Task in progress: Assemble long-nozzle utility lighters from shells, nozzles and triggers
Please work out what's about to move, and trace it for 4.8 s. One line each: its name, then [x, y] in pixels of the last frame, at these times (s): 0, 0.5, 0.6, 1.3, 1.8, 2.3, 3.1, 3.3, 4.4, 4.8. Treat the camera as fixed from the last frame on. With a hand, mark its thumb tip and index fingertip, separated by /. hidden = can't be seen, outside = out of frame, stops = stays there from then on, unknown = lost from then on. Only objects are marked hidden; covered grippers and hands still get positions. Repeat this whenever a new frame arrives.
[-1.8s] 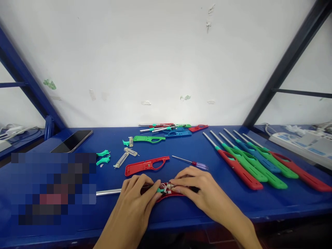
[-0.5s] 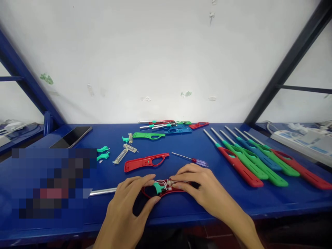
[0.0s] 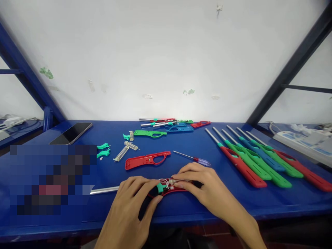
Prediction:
red lighter shell half: [147, 160] [147, 160] [147, 160] [147, 160] [147, 160] [147, 160] [147, 160] [147, 160] [165, 164] [169, 162]
left hand: [156, 192]/[161, 183] [160, 195]/[168, 180] [160, 195]/[169, 180] [162, 194]/[169, 183] [162, 194]/[166, 181] [163, 193]/[167, 182] [157, 182]/[159, 165] [147, 165]/[149, 145] [171, 167]/[159, 154] [166, 161]/[164, 159]
right hand: [175, 182]/[170, 181] [176, 182]/[170, 181] [176, 181]/[170, 181] [176, 182]/[170, 182] [177, 183]/[168, 183] [177, 183]/[169, 183] [179, 178]/[172, 175] [181, 174]/[173, 173] [181, 181]/[177, 162] [193, 171]/[183, 175]

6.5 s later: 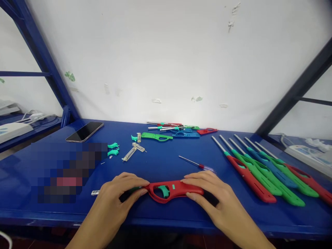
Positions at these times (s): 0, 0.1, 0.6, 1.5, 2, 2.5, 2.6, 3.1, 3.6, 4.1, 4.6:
red lighter shell half: [174, 188] [174, 189] [174, 190] [173, 190] [173, 189] [172, 190] [173, 190] [187, 168] [185, 168] [184, 169] [182, 170]
left hand: [146, 187]/[152, 184] [146, 188]/[152, 185] [146, 187]/[153, 187] [147, 189]/[151, 188] [145, 189]/[148, 186] [146, 190]/[150, 189] [146, 190]/[150, 188] [149, 184]/[148, 165] [166, 194]/[171, 186] [165, 196]/[173, 185] [165, 193]/[174, 190]
right hand: [188, 192]/[180, 183] [188, 193]/[181, 184] [187, 196]/[180, 187] [186, 195]/[180, 185] [186, 195]/[180, 184] [185, 196]/[179, 185] [185, 195]/[180, 185] [202, 177]/[198, 169] [199, 176]/[196, 170] stops

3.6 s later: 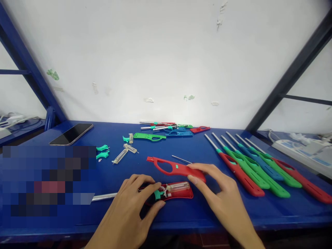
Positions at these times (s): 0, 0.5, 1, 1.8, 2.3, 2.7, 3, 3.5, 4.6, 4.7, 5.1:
red lighter body with metal nozzle: [158, 193] [158, 192] [158, 194] [159, 190] [156, 190] [153, 194] [152, 193] [152, 194] [153, 193] [154, 194] [156, 186]
red lighter shell half: [177, 168] [175, 169] [174, 171] [176, 169] [174, 174] [166, 190] [164, 188] [165, 189] [166, 189] [166, 191] [169, 185]
left hand: [158, 196]/[164, 187] [157, 198]/[165, 186] [157, 194]/[166, 191] [159, 193]/[167, 188] [141, 182]/[142, 165] [135, 193]/[138, 181] [135, 189]/[140, 184] [135, 186]/[144, 183] [136, 184]/[144, 190] [135, 183]/[145, 189] [137, 187]/[149, 183]
right hand: [191, 175]/[188, 169] [189, 176]/[186, 170] [189, 176]/[186, 171] [190, 176]/[188, 169] [189, 180]/[187, 173] [181, 192]/[178, 184] [177, 195]/[175, 183] [177, 195]/[174, 184] [182, 191]/[175, 184] [182, 191]/[176, 184] [183, 193]/[176, 174]

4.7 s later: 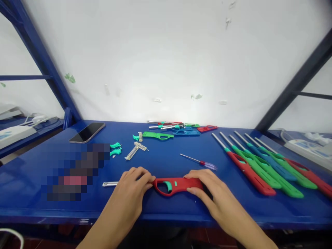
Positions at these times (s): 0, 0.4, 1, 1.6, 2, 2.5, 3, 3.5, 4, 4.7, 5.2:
red lighter body with metal nozzle: [165, 187] [167, 179] [174, 186] [169, 184] [172, 187] [173, 195] [171, 195] [171, 195] [171, 194] [172, 199] [174, 193]
red lighter shell half: [176, 185] [180, 179] [183, 185] [179, 184] [182, 187] [185, 194] [183, 194] [183, 194] [183, 194] [183, 201] [184, 195]
left hand: [147, 177]/[156, 182] [150, 180]/[160, 177] [166, 180]/[172, 185] [154, 180]/[155, 178] [151, 185]/[165, 184] [150, 193]/[169, 198] [153, 192]/[166, 203] [162, 193]/[164, 196] [154, 201]/[161, 188] [162, 197]/[161, 210] [159, 193]/[169, 192]
right hand: [191, 186]/[185, 179] [192, 187]/[185, 170] [194, 191]/[183, 184] [191, 190]/[185, 182] [192, 194]/[185, 183] [196, 198]/[187, 187] [194, 199]/[184, 190] [192, 204]/[185, 191] [194, 201]/[185, 189] [196, 211]/[186, 196] [198, 199]/[183, 191]

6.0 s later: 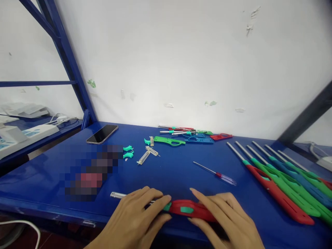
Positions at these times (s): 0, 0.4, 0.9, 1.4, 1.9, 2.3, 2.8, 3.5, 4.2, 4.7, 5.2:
red lighter body with metal nozzle: [179, 208] [178, 208] [178, 213] [178, 197] [178, 193] [177, 202] [177, 203] [179, 208] [180, 212] [178, 209] [178, 206]
red lighter shell half: [193, 207] [190, 207] [188, 211] [190, 199] [191, 194] [190, 202] [190, 204] [192, 212] [192, 216] hidden hidden
left hand: [166, 209]/[172, 199] [167, 207]/[174, 203] [169, 213]/[176, 208] [166, 202]/[176, 189] [162, 201]/[174, 185] [168, 203]/[178, 193] [165, 199]/[175, 191] [161, 207]/[177, 200] [174, 210]/[185, 201] [176, 207]/[178, 191] [176, 207]/[179, 190]
right hand: [193, 216]/[191, 191] [196, 215]/[191, 201] [199, 217]/[189, 204] [202, 210]/[188, 193] [228, 194]/[217, 179] [195, 208]/[194, 197] [202, 209]/[192, 201] [192, 214]/[188, 202] [190, 215]/[184, 202] [186, 178]/[181, 172] [157, 156]/[160, 153]

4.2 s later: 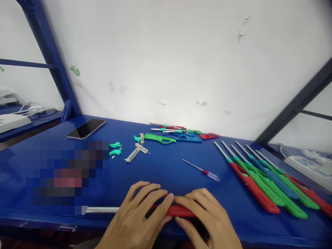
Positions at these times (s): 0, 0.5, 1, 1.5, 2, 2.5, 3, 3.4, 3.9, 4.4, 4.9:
red lighter body with metal nozzle: [168, 210] [165, 207] [166, 204] [165, 206] [164, 206] [165, 206] [164, 206] [163, 203] [163, 203] [162, 203] [165, 202]
tiny screw: [150, 154] [150, 154] [147, 154] [151, 151] [153, 147] [155, 145] [155, 148] [156, 150] [156, 153] [166, 140] [203, 194]
left hand: [161, 209]/[173, 199] [163, 205]/[167, 189] [164, 206]/[167, 188] [164, 209]/[168, 190] [164, 208]/[168, 189] [164, 207]/[168, 189] [163, 207]/[167, 189] [162, 204]/[170, 188] stops
right hand: [177, 212]/[172, 200] [175, 176]/[170, 170] [147, 154]/[150, 151] [149, 151]/[150, 149] [154, 143]/[151, 142] [156, 141]/[154, 142] [156, 142]/[153, 143] [155, 146]/[153, 147] [154, 150]/[153, 148] [166, 143]/[165, 141] [207, 194]/[207, 192]

